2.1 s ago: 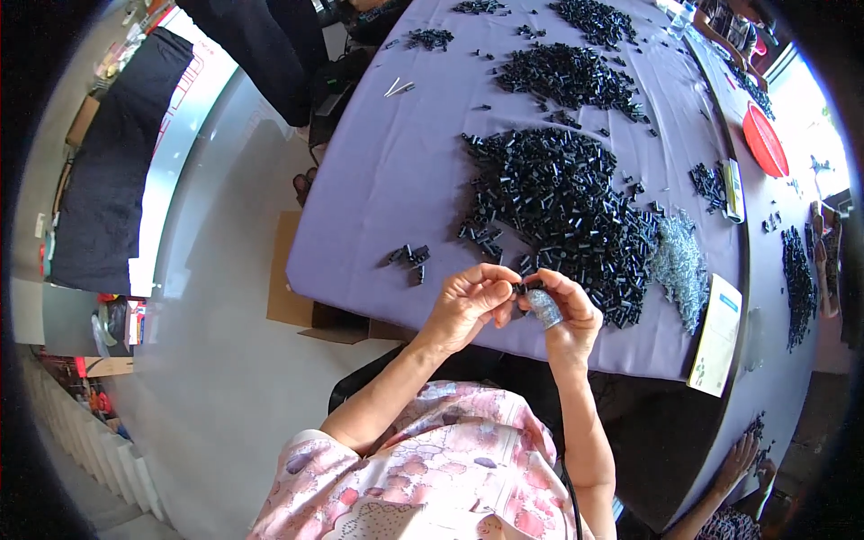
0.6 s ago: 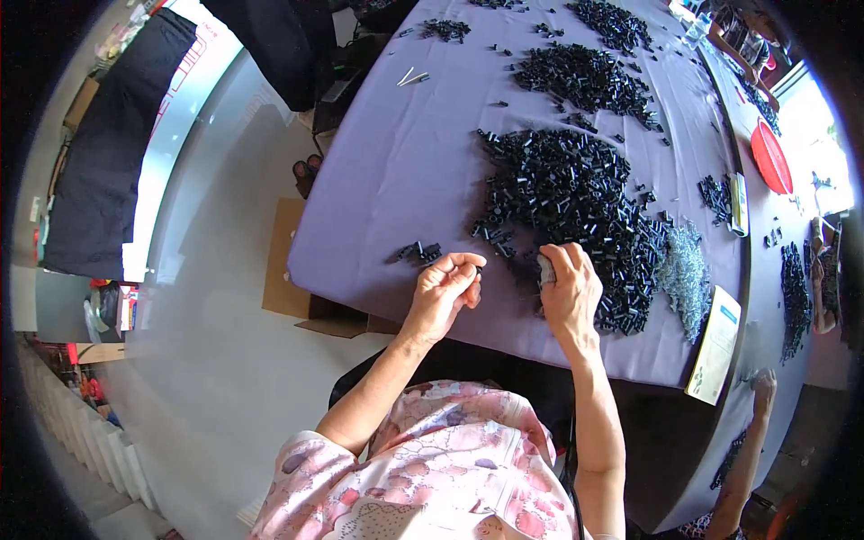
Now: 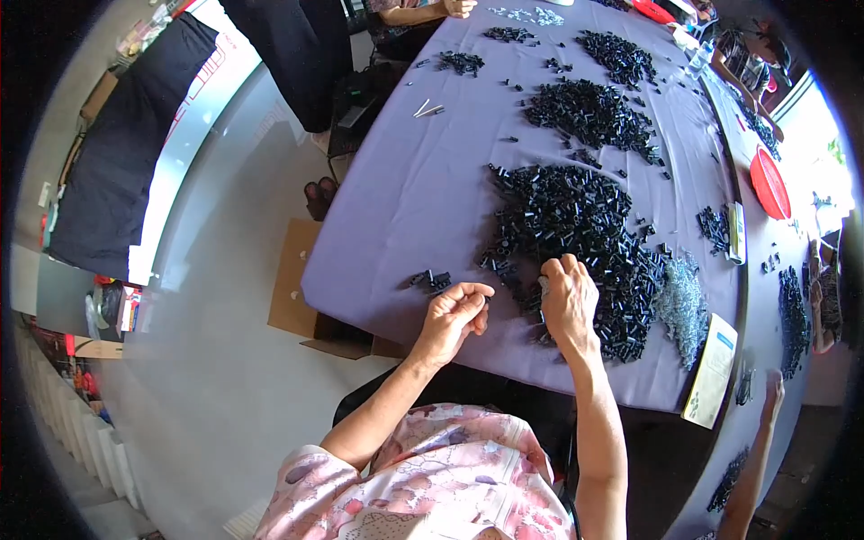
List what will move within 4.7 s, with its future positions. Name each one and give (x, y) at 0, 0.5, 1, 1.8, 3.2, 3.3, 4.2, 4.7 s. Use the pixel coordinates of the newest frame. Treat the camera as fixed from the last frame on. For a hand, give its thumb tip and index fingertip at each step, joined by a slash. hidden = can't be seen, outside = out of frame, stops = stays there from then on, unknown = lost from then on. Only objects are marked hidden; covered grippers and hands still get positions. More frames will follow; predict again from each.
small black plastic cap: (485, 301) (486, 298) (487, 299) (488, 301) (532, 311) (532, 311) (532, 314) (529, 322)
left hand: (480, 297)/(490, 293) (481, 295)/(492, 293) (479, 296)/(491, 293) (481, 297)/(492, 294) (518, 309)/(529, 304) (519, 310)/(529, 304) (525, 314)/(530, 316) (522, 318)/(524, 322)
right hand: (551, 277)/(551, 275) (525, 280)/(519, 263) (561, 309)/(553, 287) (521, 280)/(516, 271) (545, 318)/(546, 305) (542, 321)/(544, 307) (547, 338)/(542, 320) (540, 348)/(536, 328)

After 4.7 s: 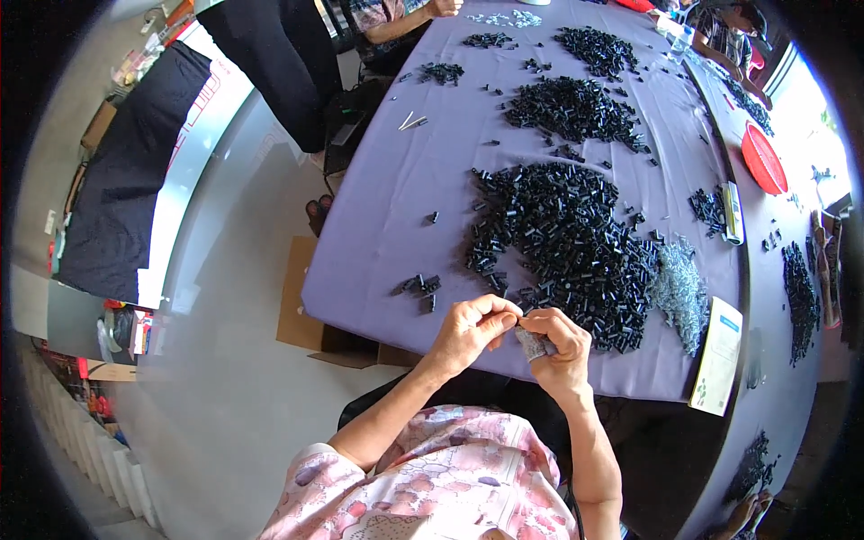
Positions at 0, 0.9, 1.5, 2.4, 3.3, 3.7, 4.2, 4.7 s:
small black plastic cap: (520, 319) (520, 315) (517, 317) (519, 317) (516, 301) (517, 308) (516, 325) (517, 331)
left hand: (513, 315)/(515, 319) (512, 313)/(515, 304) (506, 314)/(510, 306) (505, 319)/(512, 305) (512, 305)/(515, 293) (510, 313)/(506, 296) (508, 326)/(502, 308) (509, 328)/(500, 312)
right hand: (533, 343)/(526, 323) (531, 338)/(530, 322) (530, 348)/(523, 325) (531, 337)/(525, 325) (526, 326)/(530, 318) (516, 335)/(525, 299) (508, 344)/(511, 315) (499, 352)/(506, 318)

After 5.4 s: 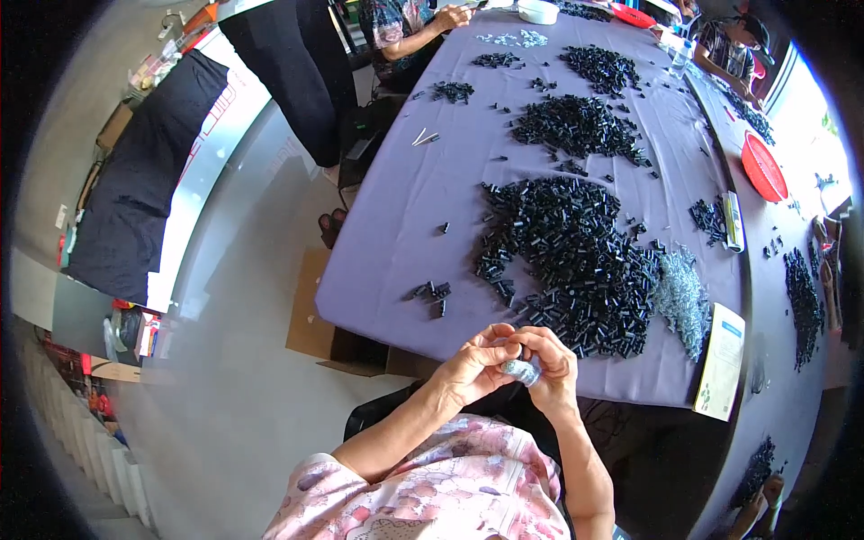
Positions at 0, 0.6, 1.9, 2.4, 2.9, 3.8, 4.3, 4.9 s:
small black plastic cap: (525, 352) (525, 366) (516, 342) (429, 287) hidden hidden hidden hidden
left hand: (509, 346)/(513, 327) (506, 361)/(513, 345) (502, 333)/(501, 321) (428, 292)/(422, 285) (437, 281)/(432, 271) (470, 265)/(473, 256) (481, 274)/(482, 265) (481, 272)/(482, 263)
right hand: (506, 361)/(512, 340) (507, 372)/(511, 358) (505, 363)/(504, 327) (499, 357)/(475, 329) (503, 360)/(477, 336) (632, 354)/(632, 343) (675, 343)/(674, 334) (672, 351)/(670, 339)

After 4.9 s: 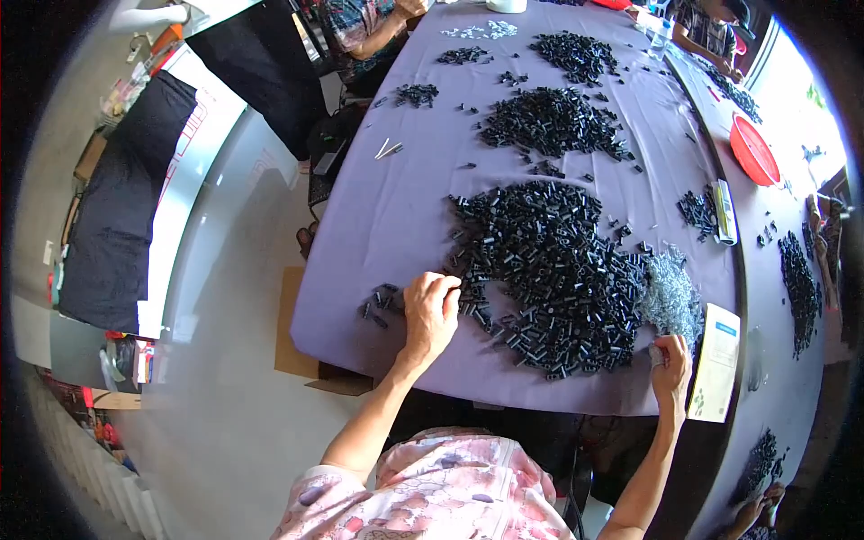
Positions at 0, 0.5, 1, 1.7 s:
left hand: (456, 291)/(456, 282) (459, 294)/(458, 284) (455, 290)/(455, 281) (435, 257)/(435, 251)

